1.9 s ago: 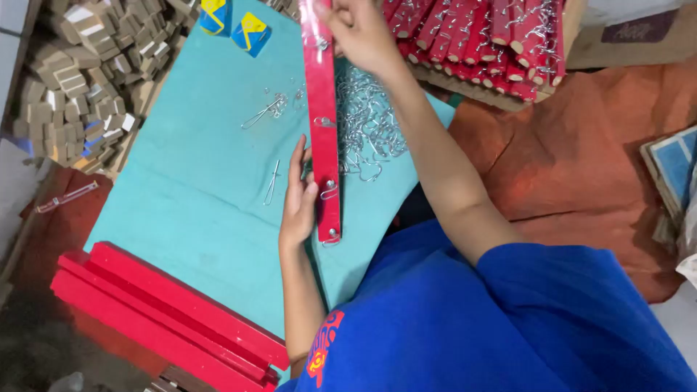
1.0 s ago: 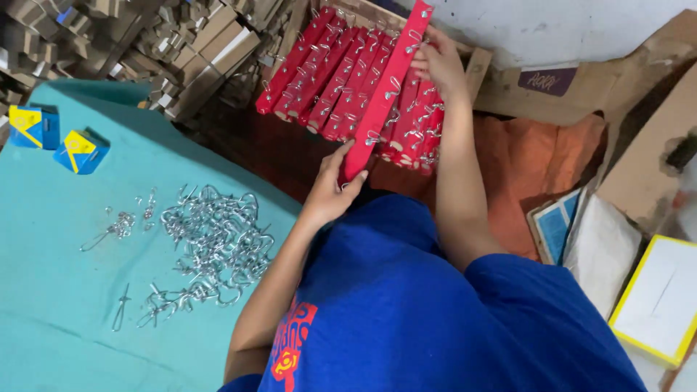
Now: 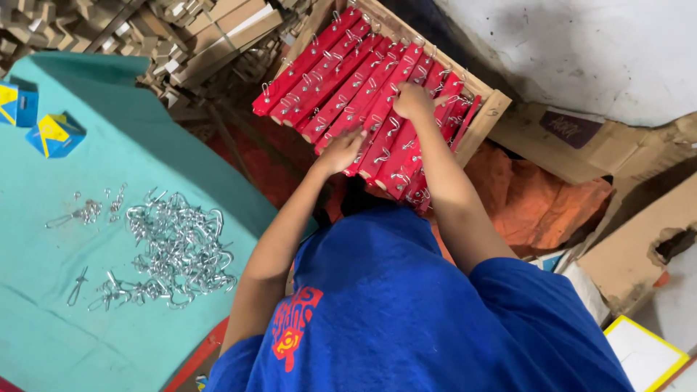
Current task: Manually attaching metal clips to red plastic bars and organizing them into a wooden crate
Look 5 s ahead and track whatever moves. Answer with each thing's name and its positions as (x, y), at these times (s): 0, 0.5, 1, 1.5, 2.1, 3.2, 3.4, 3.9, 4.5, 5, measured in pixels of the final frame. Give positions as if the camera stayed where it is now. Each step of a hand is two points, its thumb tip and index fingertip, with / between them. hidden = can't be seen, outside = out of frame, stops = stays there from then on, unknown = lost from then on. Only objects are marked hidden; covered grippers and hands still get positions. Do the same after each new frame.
red bar with metal hooks: (383, 107) (336, 132) hidden hidden hidden hidden hidden hidden hidden hidden
long red bar: outside outside outside outside outside (7, 342) (5, 336) outside outside outside
left hand: (368, 129)/(367, 126) (315, 137)/(304, 107) (59, 314)/(51, 302) outside outside/(11, 389) (42, 366)/(12, 354) (39, 355)/(6, 343) outside outside outside
right hand: (392, 97)/(392, 89) (318, 102)/(307, 83) (94, 295)/(79, 296) outside (36, 380)/(47, 384) (2, 332)/outside (1, 333)/outside outside outside outside

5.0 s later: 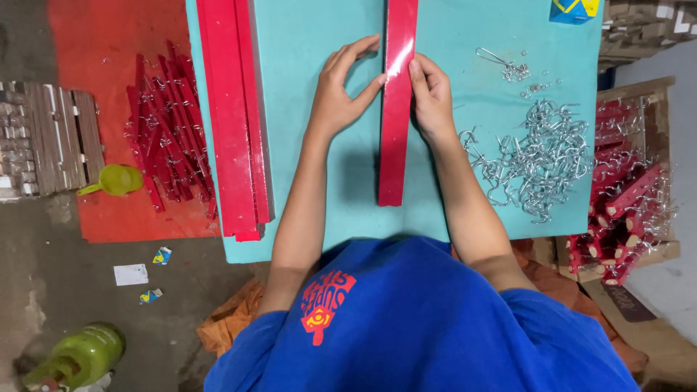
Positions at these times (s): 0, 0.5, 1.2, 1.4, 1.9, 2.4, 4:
long red bar: (399, 78) (383, 84) (366, 83) (368, 80) (386, 82) (385, 78) (387, 67)
left hand: (385, 76)/(378, 38) (384, 80)/(384, 64) (357, 81)/(357, 69) (362, 81)/(358, 70) (399, 87)/(379, 59) (397, 86)/(378, 52) (401, 90)/(389, 36)
right hand: (411, 61)/(395, 58) (407, 63)/(389, 76) (487, 44)/(474, 41) (539, 67)/(537, 62) (519, 77)/(525, 72) (544, 65)/(543, 65) outside

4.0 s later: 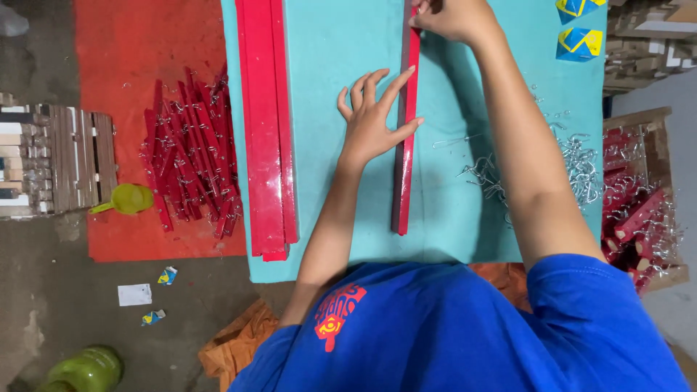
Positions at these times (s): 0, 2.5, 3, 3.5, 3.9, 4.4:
right hand: (414, 20)/(419, 15) (418, 16)/(416, 8) (417, 14)/(422, 21) (426, 11)/(422, 6) (417, 13)/outside (419, 11)/(422, 3)

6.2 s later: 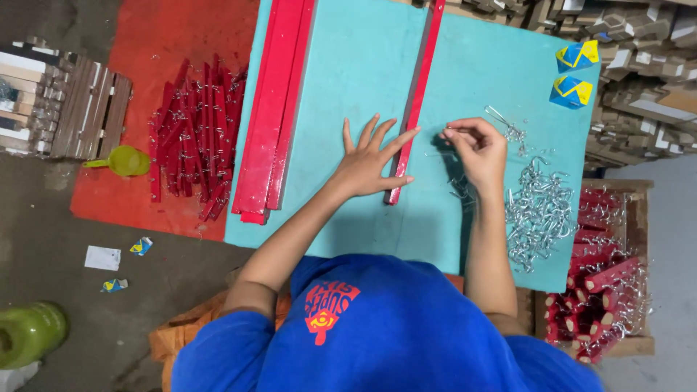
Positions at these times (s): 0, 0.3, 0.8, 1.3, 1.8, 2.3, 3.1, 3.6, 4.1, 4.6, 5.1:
long red bar: (417, 91) (420, 93) (417, 104) (417, 109) (419, 104) (420, 95) stops
left hand: (412, 182)/(416, 130) (409, 199)/(415, 131) (406, 212)/(414, 136) stops
right hand: (447, 131)/(451, 123) (417, 151)/(421, 147) (410, 164)/(412, 161) (405, 162)/(411, 165) (407, 170)/(408, 161) (400, 165)/(412, 170) (397, 169)/(406, 159) (403, 158)/(415, 171) (402, 166)/(415, 167) (407, 163)/(409, 159) (401, 163)/(409, 157)

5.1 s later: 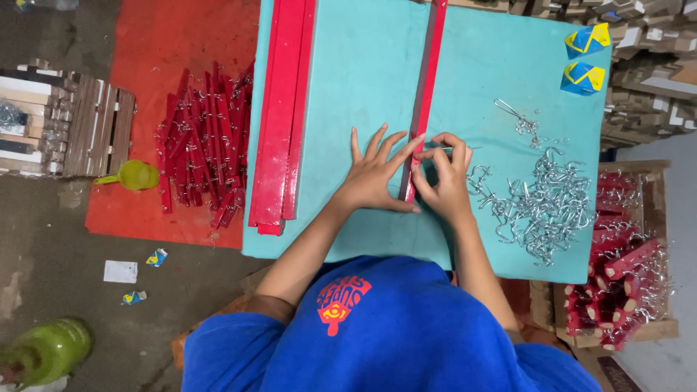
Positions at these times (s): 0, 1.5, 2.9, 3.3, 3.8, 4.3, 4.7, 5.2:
long red bar: (425, 91) (426, 94) (414, 107) (413, 109) (411, 112) (411, 111) stops
metal wire hook: hidden hidden (482, 172) (475, 169) (423, 167) stops
left hand: (416, 214)/(422, 137) (417, 214)/(422, 138) (397, 222)/(407, 148) (398, 222)/(408, 150) (402, 223)/(418, 163) (402, 221)/(412, 154) (399, 221)/(411, 155) (397, 217)/(410, 156)
right hand: (412, 165)/(419, 159) (416, 164)/(430, 172) (489, 181)/(490, 168) (481, 166)/(491, 168) (431, 166)/(426, 164) (430, 168)/(427, 153) (421, 174)/(422, 164) (424, 168)/(427, 164)

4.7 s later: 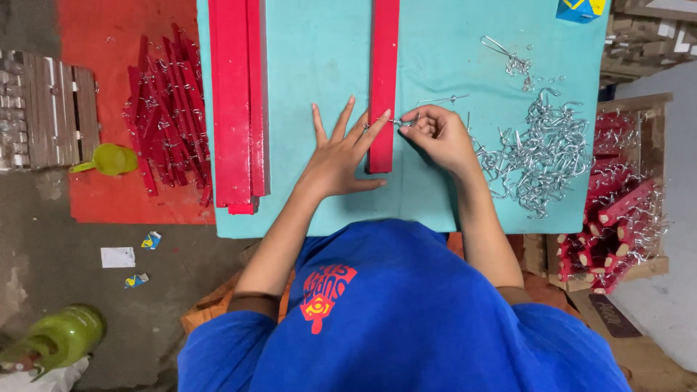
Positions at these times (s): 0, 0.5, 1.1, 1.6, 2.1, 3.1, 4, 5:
long red bar: (384, 54) (383, 52) (383, 66) (383, 69) (383, 69) (385, 58) stops
metal wire hook: (402, 123) (402, 122) (404, 152) (402, 156) (400, 157) (385, 160) stops
right hand: (402, 132)/(403, 120) (405, 125)/(408, 120) (404, 151)/(407, 150) (401, 158)/(403, 154) (401, 158)/(403, 156) (385, 153)/(393, 160) (409, 156)/(411, 133) (409, 110)/(410, 104)

